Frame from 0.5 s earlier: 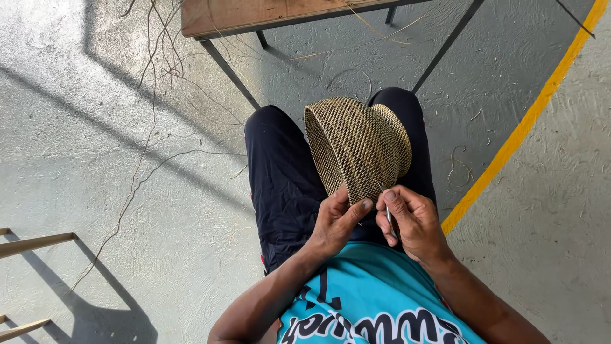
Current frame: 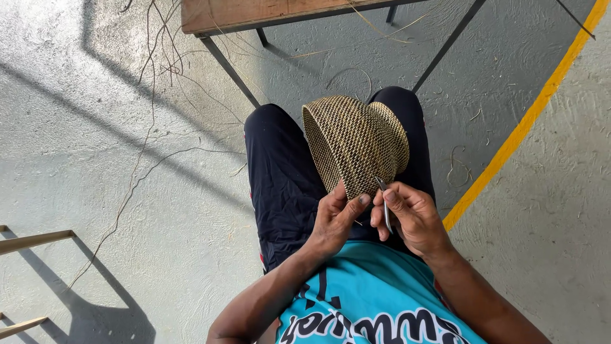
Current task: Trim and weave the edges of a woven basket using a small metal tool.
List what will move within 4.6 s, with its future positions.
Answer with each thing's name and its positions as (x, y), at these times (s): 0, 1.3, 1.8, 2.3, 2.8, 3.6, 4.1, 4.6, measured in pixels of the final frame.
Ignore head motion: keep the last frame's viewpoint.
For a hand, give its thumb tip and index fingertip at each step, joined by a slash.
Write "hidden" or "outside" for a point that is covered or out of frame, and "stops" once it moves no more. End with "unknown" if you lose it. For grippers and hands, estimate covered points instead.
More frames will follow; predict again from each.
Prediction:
small metal clipper tool: (385, 203) (408, 184) (400, 183) (392, 185) (390, 190) (367, 201) (378, 204) (378, 202)
left hand: (364, 200)/(369, 190) (364, 204)/(362, 207) (357, 188)/(355, 196) (353, 188)/(357, 186) (356, 192)/(358, 187) (350, 186)/(356, 187) (347, 182)/(355, 177) (346, 183)/(352, 180)
right hand: (393, 192)/(380, 204) (402, 185)/(399, 185) (391, 185)/(388, 185) (382, 189)/(380, 188) (381, 194)/(380, 195) (366, 201)/(362, 206) (382, 197)/(373, 202) (380, 190)/(372, 203)

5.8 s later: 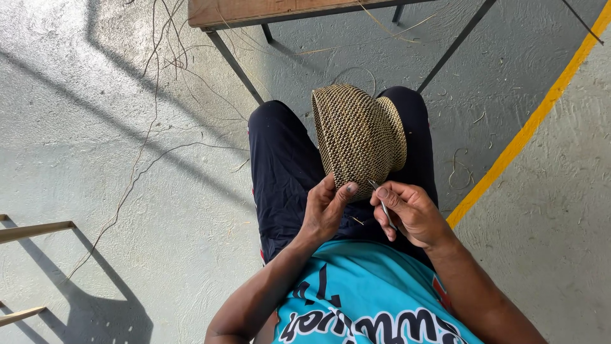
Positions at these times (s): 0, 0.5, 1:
small metal clipper tool: (383, 204) (363, 203) (384, 190)
right hand: (384, 191)/(374, 205) (360, 209)/(358, 207) (384, 187)/(377, 191)

